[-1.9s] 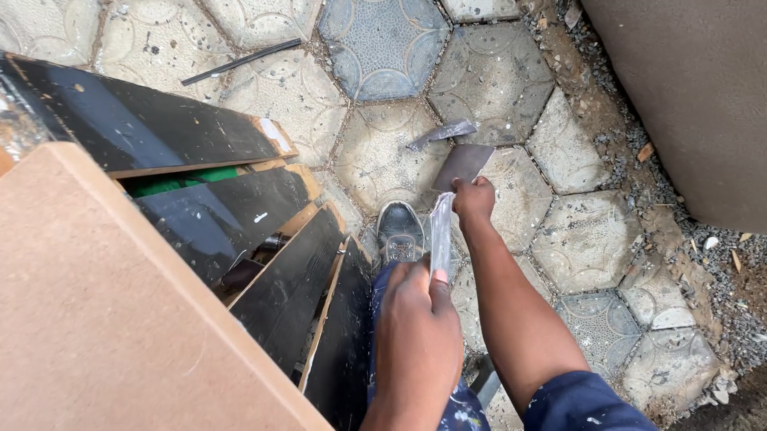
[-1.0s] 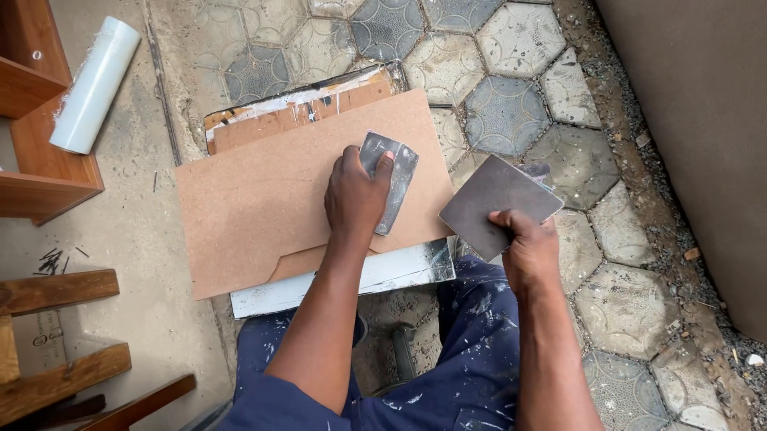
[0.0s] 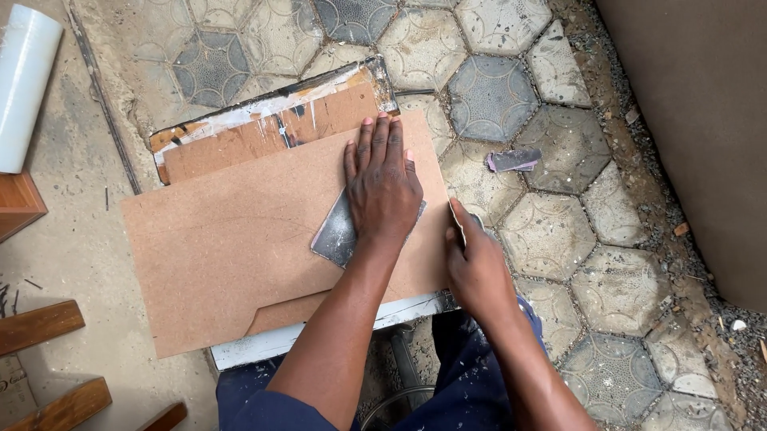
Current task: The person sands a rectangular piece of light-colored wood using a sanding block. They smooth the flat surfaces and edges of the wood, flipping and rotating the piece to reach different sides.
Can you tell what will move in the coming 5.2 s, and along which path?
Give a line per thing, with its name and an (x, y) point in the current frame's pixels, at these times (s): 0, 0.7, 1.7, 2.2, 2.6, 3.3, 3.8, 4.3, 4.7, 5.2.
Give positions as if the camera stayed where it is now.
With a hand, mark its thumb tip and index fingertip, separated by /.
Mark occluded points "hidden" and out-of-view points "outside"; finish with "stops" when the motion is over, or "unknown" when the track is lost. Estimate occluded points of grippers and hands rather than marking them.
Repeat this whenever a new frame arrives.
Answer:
dark folded sandpaper: (458, 224) (457, 186) (452, 193) (465, 186) (469, 212) (495, 262) (490, 257) (488, 261) (482, 229) (512, 234)
worn dusty gray sandpaper: (342, 230) (342, 227) (338, 229) (340, 225) (342, 225) (344, 225) (344, 223) (345, 223) (346, 222) (359, 220)
left hand: (406, 151)/(395, 121) (421, 147)/(398, 117) (410, 141)/(387, 115) (423, 179)/(396, 145) (430, 180)/(396, 145) (433, 179)/(396, 145) (431, 179)/(394, 145) (431, 178)/(393, 146) (431, 179)/(394, 145) (448, 203)/(422, 164)
right hand: (450, 231)/(450, 200) (448, 193)/(442, 158) (444, 197)/(435, 164) (448, 185)/(438, 148) (454, 210)/(446, 185) (476, 258)/(470, 239) (475, 252)/(469, 234) (474, 254)/(469, 234) (473, 222)/(466, 204) (505, 225)/(507, 204)

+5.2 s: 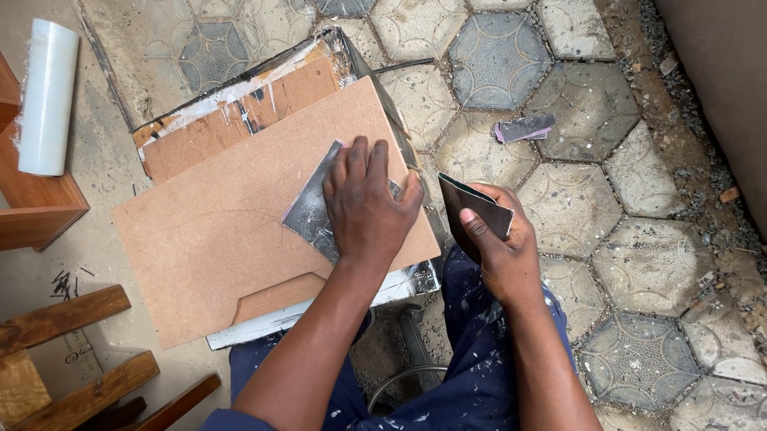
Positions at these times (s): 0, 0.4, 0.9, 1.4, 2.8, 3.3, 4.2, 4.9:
light brown rectangular wooden board: (273, 211) (267, 215) (265, 219) (265, 216) (268, 215) (269, 215) (262, 215) (260, 220)
dark folded sandpaper: (475, 214) (451, 247) (467, 267) (449, 238) (446, 213) (433, 196) (437, 216) (411, 140)
left hand: (412, 183)/(383, 143) (390, 167)/(365, 132) (392, 167)/(366, 131) (394, 166)/(367, 130) (391, 166)/(366, 132) (392, 167)/(367, 132) (384, 141)/(370, 135) (374, 139)/(360, 111)
right hand: (464, 205)/(470, 180) (437, 248)/(430, 217) (451, 264)/(441, 239) (447, 245)/(428, 209) (451, 188)/(449, 157) (437, 158)/(433, 175) (430, 155)/(428, 176) (384, 93)/(398, 105)

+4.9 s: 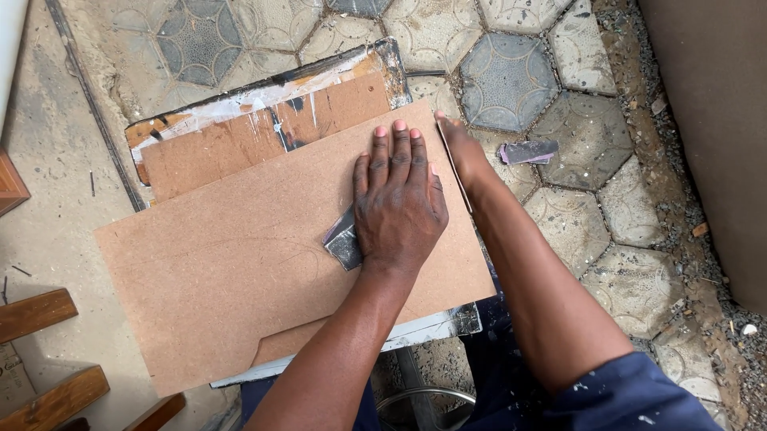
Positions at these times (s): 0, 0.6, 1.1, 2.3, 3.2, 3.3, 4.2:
light brown rectangular wooden board: (294, 245) (279, 243) (279, 251) (283, 256) (296, 242) (299, 241) (304, 249)
dark folded sandpaper: (453, 165) (471, 230) (409, 108) (420, 119) (550, 236) (557, 244) (512, 289)
left hand: (431, 167)/(416, 133) (416, 179)/(414, 144) (411, 191)/(392, 147) (409, 189)/(394, 151) (441, 159)/(414, 125) (439, 147)/(413, 124) (448, 210)/(427, 179)
right hand: (437, 115)/(438, 125) (472, 178)/(494, 179) (411, 51)/(446, 55) (425, 65)/(449, 72) (551, 219)/(570, 204) (551, 222)/(564, 210) (500, 286)/(489, 266)

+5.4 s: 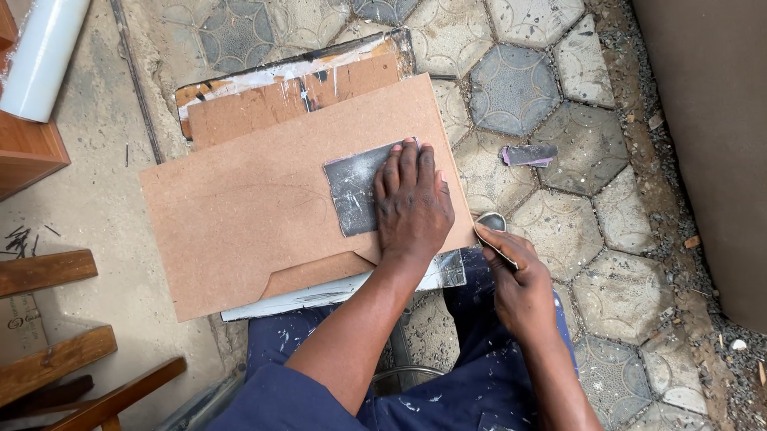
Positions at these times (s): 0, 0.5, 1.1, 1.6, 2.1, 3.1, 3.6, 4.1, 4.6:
light brown rectangular wooden board: (304, 194) (304, 197) (302, 196) (303, 191) (303, 202) (301, 204) (300, 201) (189, 191) (183, 179)
dark folded sandpaper: (496, 248) (494, 246) (473, 191) (462, 150) (446, 103) (476, 194) (489, 200) (474, 218) (482, 210)
worn dusty gray sandpaper: (362, 189) (361, 192) (357, 192) (359, 189) (358, 194) (359, 193) (401, 166) (478, 143) hidden
left hand: (440, 173)/(427, 147) (437, 175)/(427, 149) (436, 177)/(417, 139) (439, 171)/(421, 134) (437, 177)/(421, 138) (438, 181)/(422, 140) (452, 216)/(455, 174) (428, 167)/(458, 142) (408, 160)/(406, 122)
right hand: (484, 249)/(478, 229) (481, 244)/(475, 225) (461, 188)/(455, 162) (451, 155)/(447, 129) (437, 100)/(428, 75) (472, 194)/(466, 165) (492, 205)/(491, 173) (476, 232)/(488, 183) (489, 218)/(503, 175)

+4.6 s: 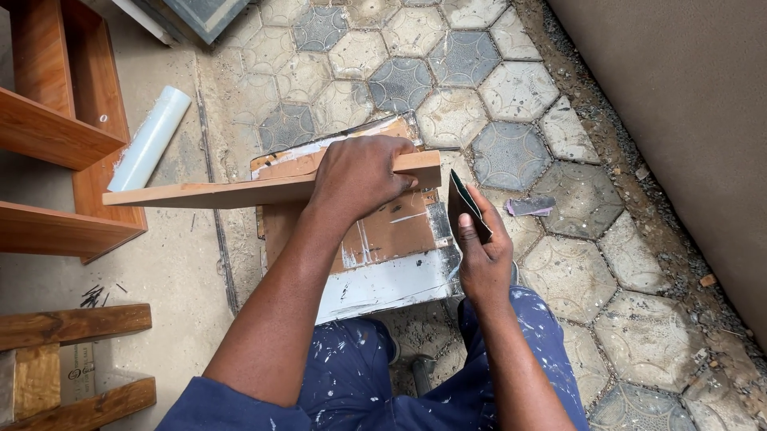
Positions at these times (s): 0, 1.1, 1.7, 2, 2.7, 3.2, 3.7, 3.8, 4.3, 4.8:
light brown rectangular wooden board: (273, 192) (316, 186) (330, 181) (342, 188) (336, 194) (327, 185) (322, 181) stops
dark folded sandpaper: (467, 210) (473, 222) (477, 221) (475, 224) (475, 223) (473, 228) (478, 222) (467, 219) stops
worn dusty gray sandpaper: hidden hidden hidden hidden (348, 172) (355, 154) hidden hidden hidden hidden
left hand: (413, 177)/(411, 155) (462, 195)/(455, 173) (460, 173)/(446, 155) (455, 193)/(456, 177) (462, 194)/(449, 170) (470, 180)/(450, 152) (455, 172)/(446, 148) (458, 172)/(449, 149) stops
right hand: (472, 214)/(479, 185) (464, 225)/(482, 182) (477, 234)/(490, 189) (470, 222)/(486, 179) (472, 229)/(480, 188) (470, 222)/(476, 187) (477, 223)/(477, 199) (467, 226)/(465, 201) (468, 229)/(461, 207) (465, 220)/(468, 201)

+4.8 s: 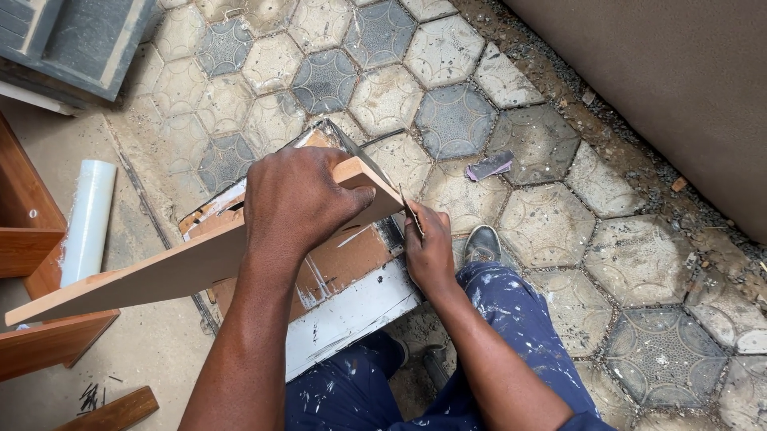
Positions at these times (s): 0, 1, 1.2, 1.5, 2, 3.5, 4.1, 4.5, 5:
light brown rectangular wooden board: (211, 257) (203, 263) (196, 264) (198, 266) (198, 269) (202, 259) (203, 259) (203, 256) (199, 262)
dark folded sandpaper: (411, 215) (388, 217) (367, 217) (362, 214) (376, 216) (412, 219) (398, 210) (420, 221) (405, 225)
left hand: (369, 191)/(350, 169) (366, 191)/(358, 175) (361, 186)/(356, 174) (358, 187)/(357, 183) (355, 187)/(356, 185) (371, 185)/(365, 159) (374, 189)/(366, 164) (374, 187)/(363, 165) (374, 193)/(369, 174)
right hand: (410, 222)/(407, 202) (392, 222)/(383, 180) (362, 227)/(373, 173) (354, 239)/(385, 169) (361, 245)/(398, 177) (413, 236)/(398, 191) (402, 241)/(394, 179) (425, 246)/(416, 196) (412, 248)/(397, 194)

